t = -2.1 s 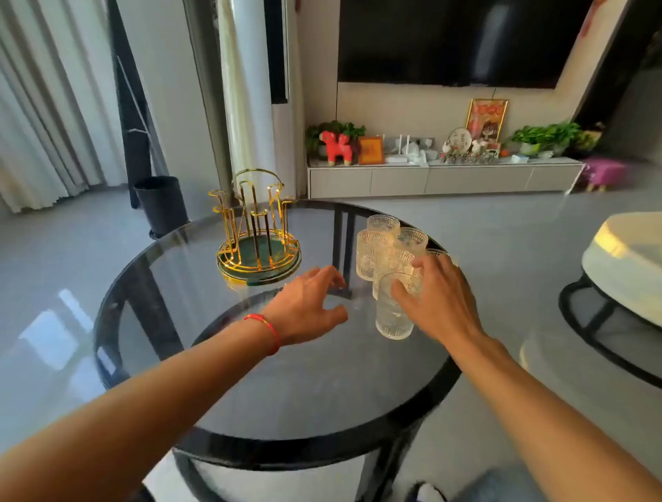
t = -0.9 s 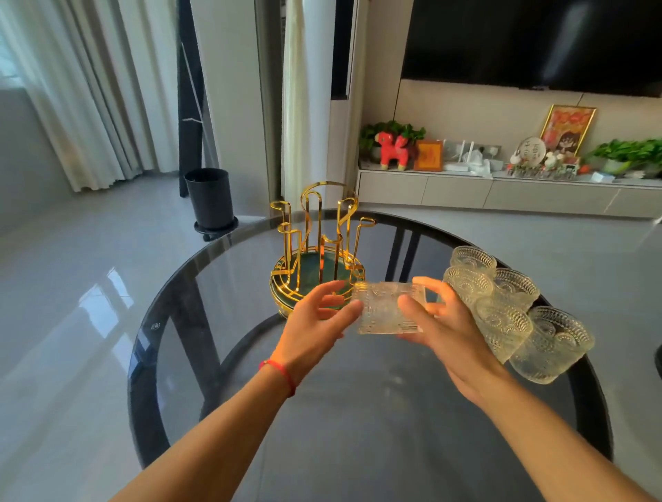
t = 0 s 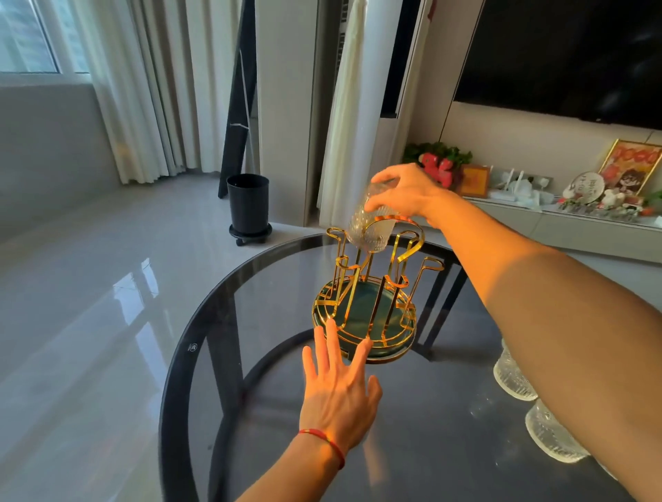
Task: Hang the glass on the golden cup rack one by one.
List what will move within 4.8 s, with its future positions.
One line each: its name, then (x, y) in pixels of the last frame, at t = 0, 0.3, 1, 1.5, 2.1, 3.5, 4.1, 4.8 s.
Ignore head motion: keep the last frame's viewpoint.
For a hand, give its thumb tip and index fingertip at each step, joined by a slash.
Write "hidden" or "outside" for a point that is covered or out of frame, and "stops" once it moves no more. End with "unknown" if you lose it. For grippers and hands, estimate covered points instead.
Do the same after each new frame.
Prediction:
clear patterned glass: (373, 217) (366, 238) (365, 245) stops
clear patterned glass: (559, 431) (559, 431) (559, 431) (562, 425) (565, 419) (509, 311) (432, 215) (406, 251)
left hand: (376, 371)/(366, 333) (371, 369)/(365, 332) (371, 372)/(364, 333) (440, 418)/(451, 398) (488, 430)/(499, 415) (389, 384)/(378, 338) stops
right hand: (364, 209)/(371, 182) (360, 236)/(356, 211) (368, 208)/(360, 200) (547, 398)/(546, 375) (547, 428)/(585, 385) (531, 305)/(563, 281) (433, 196)/(449, 176) (413, 243)/(404, 217)

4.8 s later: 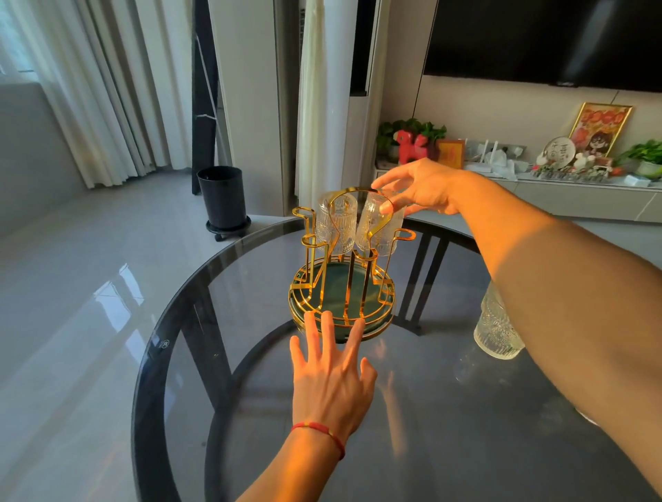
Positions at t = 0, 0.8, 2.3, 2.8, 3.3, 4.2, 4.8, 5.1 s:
clear patterned glass: hidden hidden (480, 378) (423, 348) (325, 180) (306, 227) (300, 236) (303, 230)
left hand: (369, 356)/(356, 316) (366, 357)/(353, 312) (542, 425)/(474, 333) (414, 357)/(394, 320) (363, 352)/(347, 312) (365, 370)/(347, 315) (358, 367)/(345, 316) (397, 370)/(397, 317)
right hand: (383, 215)/(374, 190) (421, 211)/(412, 176) (492, 440)/(499, 363) (468, 355)/(440, 336) (329, 154)/(338, 112) (289, 210)/(300, 185) (311, 217)/(309, 207) (440, 310)/(428, 269)

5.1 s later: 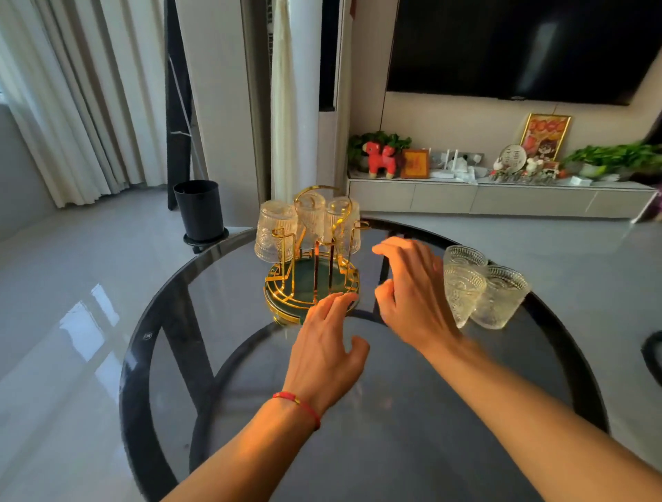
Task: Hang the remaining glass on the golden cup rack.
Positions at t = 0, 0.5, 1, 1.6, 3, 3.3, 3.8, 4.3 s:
clear patterned glass: (461, 295) (461, 295) (446, 295) (384, 330) (287, 248) (284, 258) stops
left hand: (359, 335)/(357, 292) (369, 343)/(362, 314) (367, 347)/(361, 321) (398, 322)/(361, 287) (339, 339)/(334, 307) (338, 335)/(333, 308) (357, 316)/(364, 286) (393, 345)/(401, 289)
right hand: (392, 283)/(381, 250) (454, 324)/(487, 310) (429, 309)/(461, 310) (370, 367)/(380, 309) (274, 233)/(297, 204) (275, 236)/(297, 220) (393, 280)/(388, 259) (477, 302)/(524, 294)

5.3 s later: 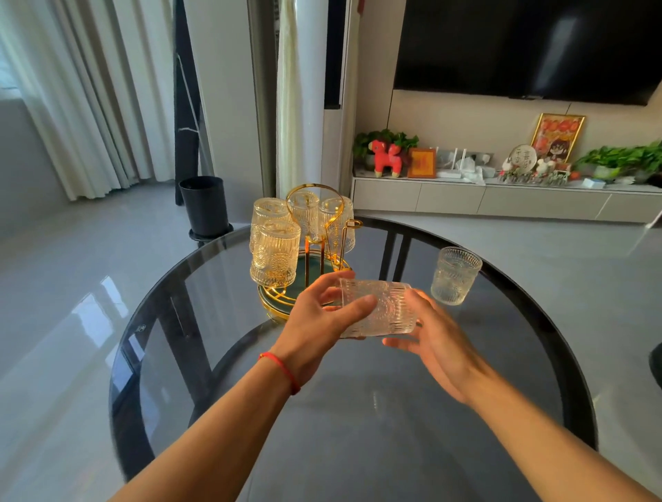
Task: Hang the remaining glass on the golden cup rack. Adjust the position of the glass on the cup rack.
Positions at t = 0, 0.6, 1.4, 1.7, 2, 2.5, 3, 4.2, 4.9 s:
clear patterned glass: (378, 307) (377, 219) (344, 247) stops
clear patterned glass: (455, 275) (455, 275) (455, 275) (455, 275) (455, 275) (436, 294) (366, 312) (316, 258) (312, 267)
left hand: (375, 299)/(359, 275) (341, 342)/(335, 299) (339, 348)/(335, 321) (350, 345)/(354, 314) (370, 356)/(371, 319) (369, 339)/(364, 305) (339, 280)/(340, 282) (335, 339)/(327, 326) (327, 337)/(317, 300)
right hand: (405, 291)/(385, 290) (378, 199)/(402, 175) (330, 238)/(355, 211) (411, 290)/(424, 269) (432, 288)/(493, 285) (414, 314)/(444, 295) (378, 311)/(372, 291) (297, 249)/(309, 216) (345, 176)/(334, 190)

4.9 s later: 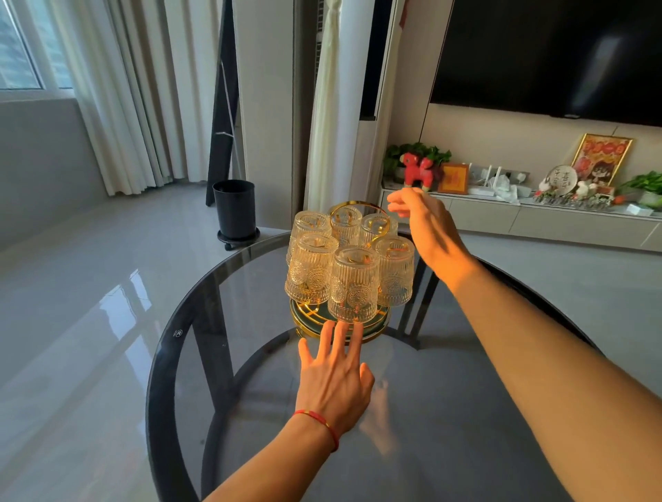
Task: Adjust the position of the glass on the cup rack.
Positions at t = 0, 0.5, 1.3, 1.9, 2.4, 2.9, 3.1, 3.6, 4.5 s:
right hand: (400, 193)/(384, 206) (341, 164)/(335, 212) (344, 160)/(334, 205) (343, 168)/(339, 214) (369, 161)/(354, 201) (399, 186)/(380, 208) (400, 190)/(378, 222) (390, 206)/(376, 221) (404, 251)/(393, 237)

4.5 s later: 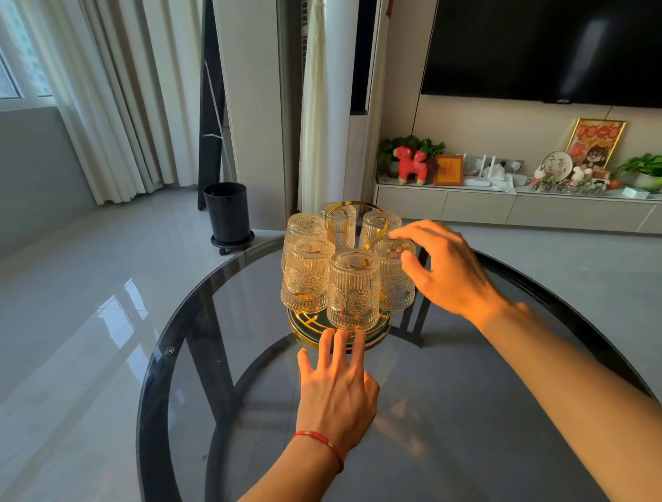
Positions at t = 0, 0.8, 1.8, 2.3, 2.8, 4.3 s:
clear patterned glass: (395, 273) (400, 271) (402, 272) (402, 261) stops
left hand: (369, 373)/(358, 334) (369, 369)/(357, 329) (369, 369)/(357, 329) (374, 376)/(359, 329) (381, 387)/(368, 339) (378, 386)/(367, 349)
right hand: (406, 253)/(393, 238) (419, 271)/(406, 245) (413, 264)/(398, 244) (368, 297)/(351, 264) (378, 303)/(357, 269) (299, 282)/(290, 249)

